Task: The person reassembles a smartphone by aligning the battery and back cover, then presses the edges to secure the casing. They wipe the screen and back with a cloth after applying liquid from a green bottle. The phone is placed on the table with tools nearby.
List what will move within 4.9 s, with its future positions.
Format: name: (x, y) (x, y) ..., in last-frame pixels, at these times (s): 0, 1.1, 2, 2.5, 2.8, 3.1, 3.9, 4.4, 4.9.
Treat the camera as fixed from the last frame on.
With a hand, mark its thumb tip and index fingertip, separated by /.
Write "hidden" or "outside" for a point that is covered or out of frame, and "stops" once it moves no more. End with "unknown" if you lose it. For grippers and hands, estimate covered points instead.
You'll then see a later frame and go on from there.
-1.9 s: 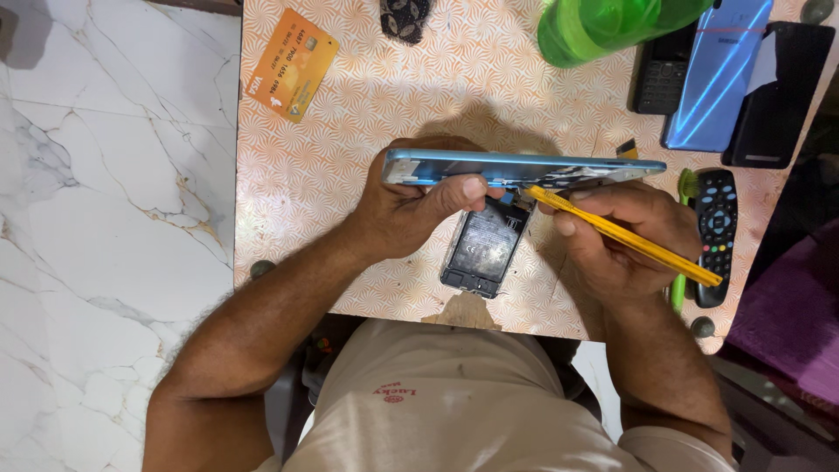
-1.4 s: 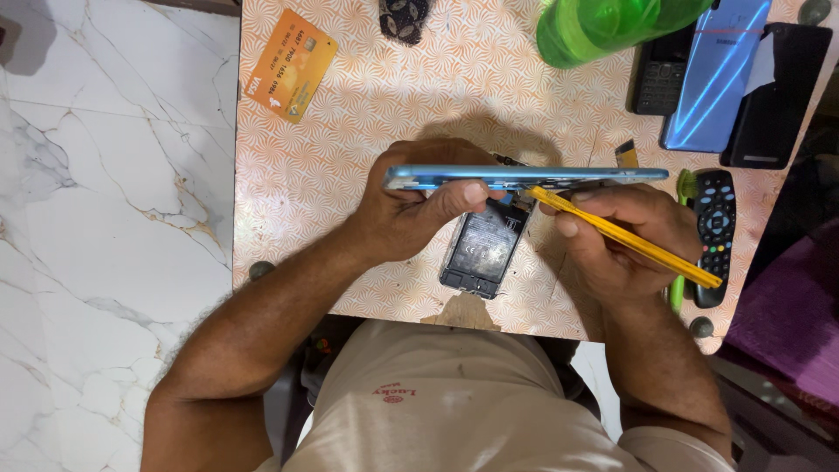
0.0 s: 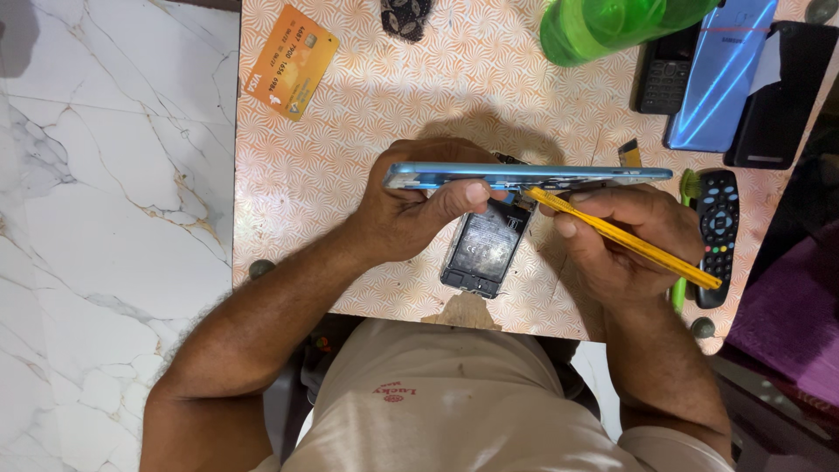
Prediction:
light blue phone back cover: (527, 176) (528, 175) (519, 170) (516, 180) (512, 175) (520, 171) (496, 196) (449, 146) (426, 132)
white smartphone body with battery and cracked screen: (489, 236) (489, 236) (489, 236) (489, 236) (489, 236) (489, 236) (489, 236) (489, 236) (481, 197)
yellow utility knife: (621, 236) (627, 237) (813, 212) (619, 283) (584, 276) (568, 336) stops
left hand: (480, 193)/(497, 187) (480, 192)/(497, 185) (479, 188)/(489, 189) (476, 193)/(483, 198) (469, 186)/(484, 182) (479, 186)/(489, 180) (405, 170)/(504, 189) (428, 157)/(464, 143) (407, 132)/(442, 121)
right hand: (560, 211)/(586, 199) (569, 215)/(596, 199) (827, 265)/(816, 218) (588, 250)/(596, 245) (599, 261)/(596, 246) (606, 236)/(664, 192) (570, 165)/(571, 156) (515, 201)/(576, 144) (451, 244)/(515, 151)

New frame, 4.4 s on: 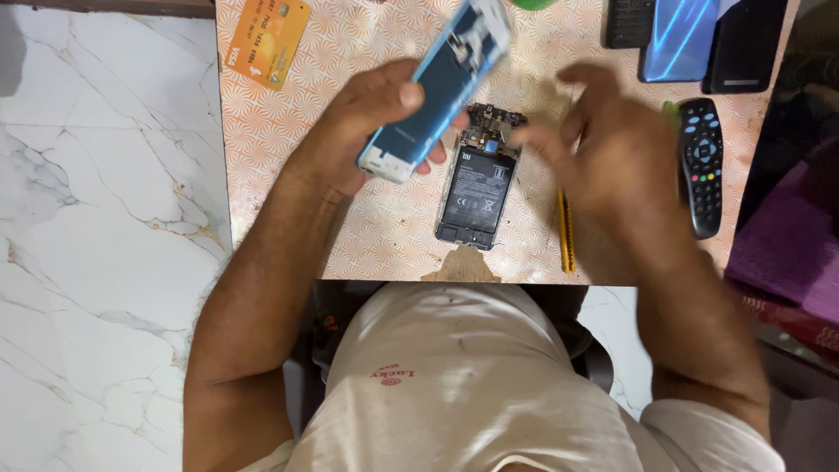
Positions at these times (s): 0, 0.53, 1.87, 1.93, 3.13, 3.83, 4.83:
light blue phone back cover: (437, 87) (414, 74) (423, 66) (425, 66) (432, 78) (440, 94) (444, 97)
white smartphone body with battery and cracked screen: (480, 177) (473, 147) (551, 137) (552, 136) (537, 119) (509, 100) (501, 96)
left hand: (417, 90)/(452, 89) (395, 69)/(428, 67) (396, 77)/(441, 63) (398, 79)/(444, 63) (412, 99)/(450, 79) (432, 127)/(458, 77) (448, 141)/(454, 51)
right hand: (507, 143)/(560, 82) (450, 199)/(503, 99) (576, 134)/(548, 119) (580, 132)/(544, 122) (566, 129)/(538, 98) (524, 119)/(529, 89) (513, 118)/(521, 88)

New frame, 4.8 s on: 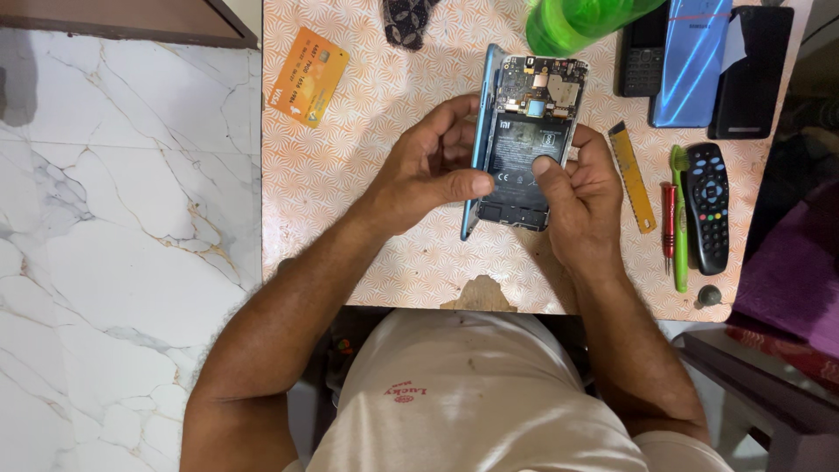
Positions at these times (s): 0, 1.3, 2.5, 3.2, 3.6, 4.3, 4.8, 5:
white smartphone body with battery and cracked screen: (531, 142) (520, 153) (487, 158) (513, 105) (507, 114) (495, 147) stops
left hand: (488, 183)/(488, 100) (500, 200)/(489, 107) (474, 201)/(497, 163) (468, 137)/(482, 112) (467, 135)/(464, 113) (456, 147)/(457, 134) (474, 157)/(466, 133) (472, 157)/(465, 132)
right hand: (541, 161)/(548, 134) (517, 162)/(518, 104) (501, 180)/(537, 115) (574, 117)/(569, 105) (551, 142)/(552, 111) (533, 146)/(540, 127) (530, 153)/(539, 128) (527, 154)/(542, 127)

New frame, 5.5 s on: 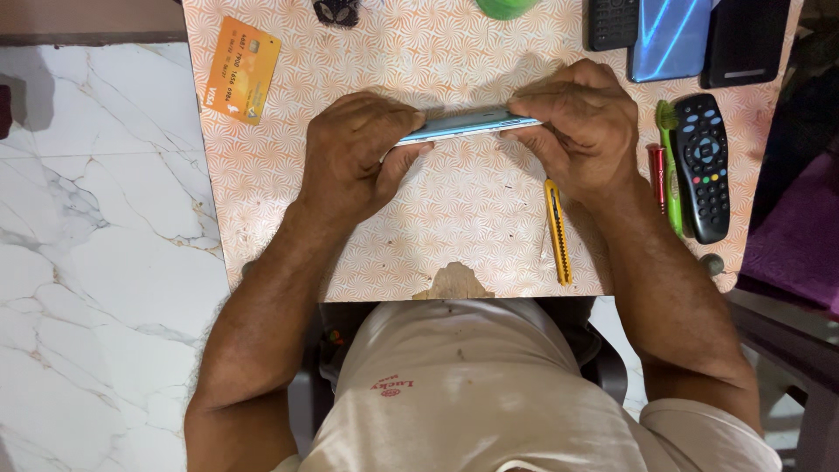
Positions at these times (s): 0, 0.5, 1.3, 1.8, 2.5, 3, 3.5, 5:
light blue phone back cover: (461, 123) (458, 124) (450, 126) (445, 124) (446, 128) (467, 119) (484, 119) (451, 123)
white smartphone body with battery and cracked screen: (461, 130) (458, 128) (449, 129) (445, 127) (445, 131) (467, 121) (484, 123) (451, 127)
left hand: (435, 144)/(419, 121) (459, 142)/(438, 104) (485, 124)/(478, 120) (488, 124)/(495, 104) (488, 127)/(492, 110) (469, 118)/(457, 112) (465, 126)/(466, 119) (448, 129)/(438, 111)
right hand: (500, 131)/(513, 110) (499, 128)/(516, 101) (500, 137)/(516, 106) (497, 134)/(516, 107) (499, 136)/(517, 116) (498, 130)/(516, 101) (480, 131)/(499, 105) (471, 126)/(481, 116)

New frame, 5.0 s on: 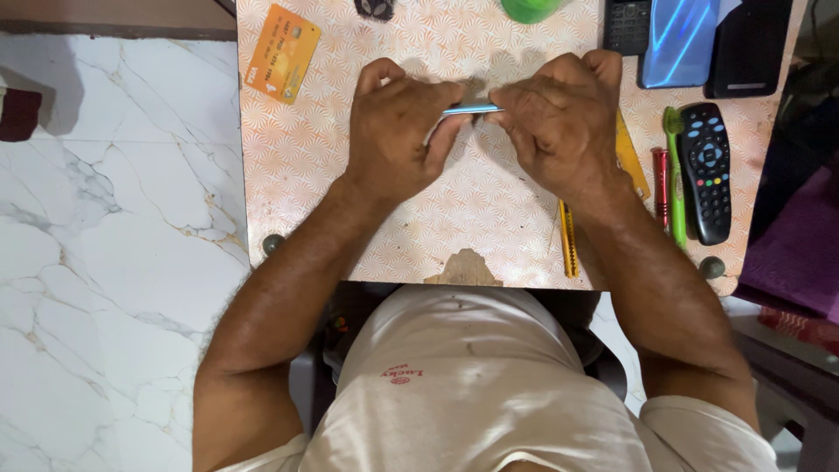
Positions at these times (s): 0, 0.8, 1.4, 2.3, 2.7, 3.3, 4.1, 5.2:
light blue phone back cover: (469, 109) (467, 109) (469, 114) (473, 120) (496, 85) (479, 151) (501, 133) (478, 87)
white smartphone body with battery and cracked screen: (469, 113) (467, 113) (469, 118) (473, 125) (496, 120) (479, 156) (501, 139) (478, 94)
left hand: (467, 114)/(458, 96) (473, 126)/(456, 85) (468, 130)/(463, 103) (462, 122)/(464, 114) (470, 130)/(471, 103) (491, 175)/(478, 131) (494, 156)/(478, 119) (453, 99)/(433, 86)
right hand: (488, 115)/(498, 104) (486, 110)/(495, 97) (482, 122)/(494, 100) (485, 122)/(487, 111) (527, 108)/(556, 62) (490, 160)/(494, 125) (509, 140)/(520, 109) (511, 91)/(520, 83)

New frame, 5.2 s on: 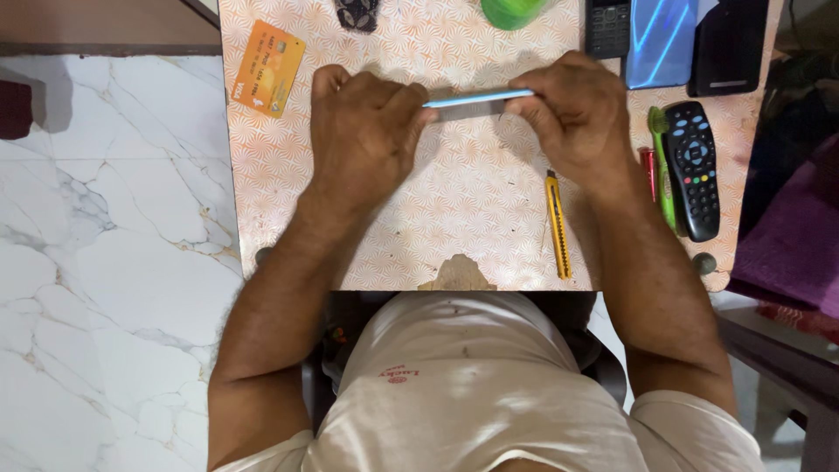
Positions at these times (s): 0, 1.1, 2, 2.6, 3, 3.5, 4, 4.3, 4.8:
light blue phone back cover: (469, 97) (464, 86) hidden hidden (486, 125) (481, 133) (473, 141) stops
white smartphone body with battery and cracked screen: (469, 104) (463, 107) (481, 105) (482, 96) (475, 135) (471, 143) (465, 151) stops
left hand: (445, 109)/(425, 97) (426, 95)/(415, 87) (442, 105)/(441, 100) (434, 99)/(436, 100) (460, 125)/(464, 119) (467, 145)/(472, 133) (473, 159)/(475, 147) (474, 159)/(476, 143) (469, 142)/(460, 92)
right hand: (501, 100)/(510, 92) (513, 100)/(523, 89) (514, 113)/(522, 88) (516, 118)/(520, 98) (505, 130)/(509, 114) (498, 137)/(506, 125) (491, 146)/(501, 138) stops

